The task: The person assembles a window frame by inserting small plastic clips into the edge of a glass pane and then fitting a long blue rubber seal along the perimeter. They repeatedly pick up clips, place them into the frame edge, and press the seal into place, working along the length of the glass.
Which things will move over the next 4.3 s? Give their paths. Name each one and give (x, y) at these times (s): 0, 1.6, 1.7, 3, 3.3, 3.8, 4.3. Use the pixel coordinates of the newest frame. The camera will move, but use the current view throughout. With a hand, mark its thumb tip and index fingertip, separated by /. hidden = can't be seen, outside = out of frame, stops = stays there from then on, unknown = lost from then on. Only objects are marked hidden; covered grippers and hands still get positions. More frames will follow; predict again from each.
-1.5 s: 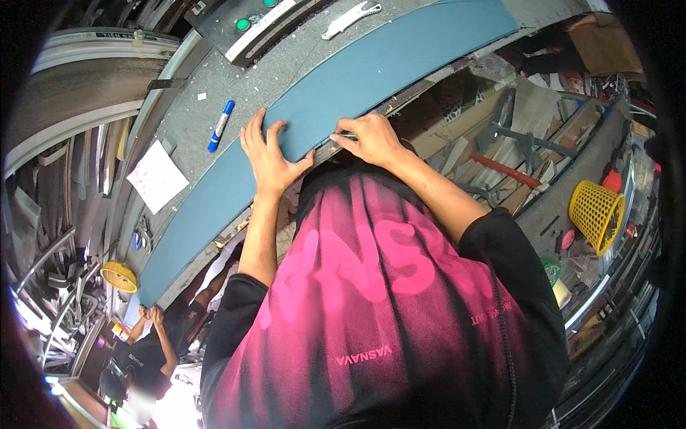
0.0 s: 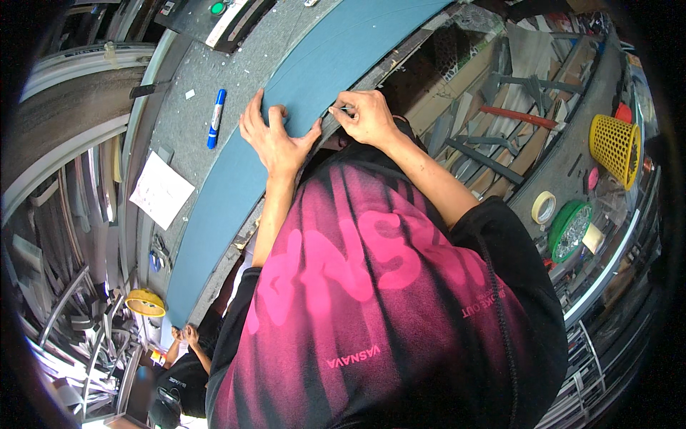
long thin pale cord: (326, 114) (545, 15) (546, 16) outside outside outside hidden
left hand: (316, 121)/(284, 114) (421, 21)/(419, 15) (423, 21)/(420, 15) outside outside outside unknown

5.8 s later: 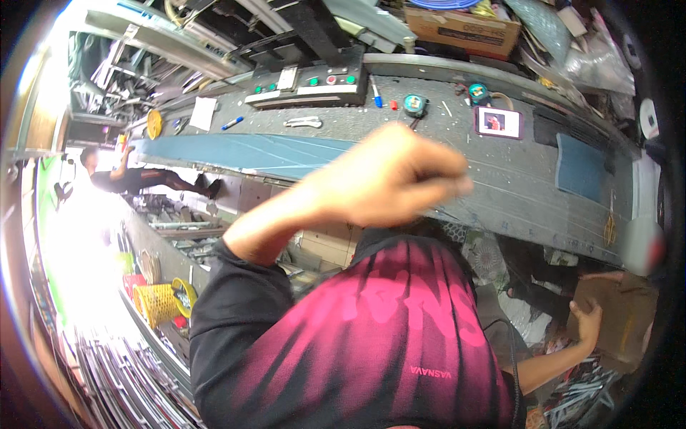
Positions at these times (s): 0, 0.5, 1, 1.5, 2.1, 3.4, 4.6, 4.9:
long thin pale cord: (504, 204) (345, 215) (322, 191) (365, 205) (389, 203) (391, 201) stops
left hand: (456, 188)/(433, 181) (474, 281)/(472, 274) (473, 262)/(480, 243) (355, 205)/(352, 201) (370, 184)/(371, 172) (410, 151)/(420, 132) (388, 197)/(410, 162) (389, 194)/(392, 168)
right hand: (573, 306)/(586, 298) (385, 189)/(389, 186) (345, 195)/(350, 199) (378, 213)/(380, 213) (403, 212)/(408, 212) (400, 207)/(407, 208) stops

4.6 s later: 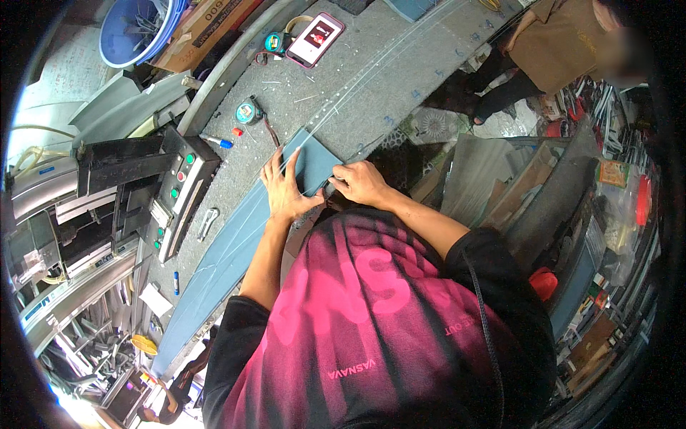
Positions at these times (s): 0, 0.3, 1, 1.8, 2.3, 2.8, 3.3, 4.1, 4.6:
long thin pale cord: (326, 186) (325, 186) (348, 176) (432, 108) (470, 94) (490, 82) (484, 45) (484, 40) (488, 28)
left hand: (318, 190)/(297, 149) (317, 187)/(294, 170) (316, 190)/(295, 158) (351, 156)/(345, 166) (391, 158)/(384, 138) (446, 134)/(445, 111) (488, 67)/(481, 61) (498, 33)/(487, 33) outside/(467, 2)
right hand: (332, 181)/(342, 178) (330, 182)/(341, 181) (370, 176)/(383, 169) (497, 56)/(517, 68) (531, 40)/(547, 58) (523, 42)/(533, 55) (492, 41)/(503, 42) (485, 33)/(494, 36) (533, 31)/(531, 34)

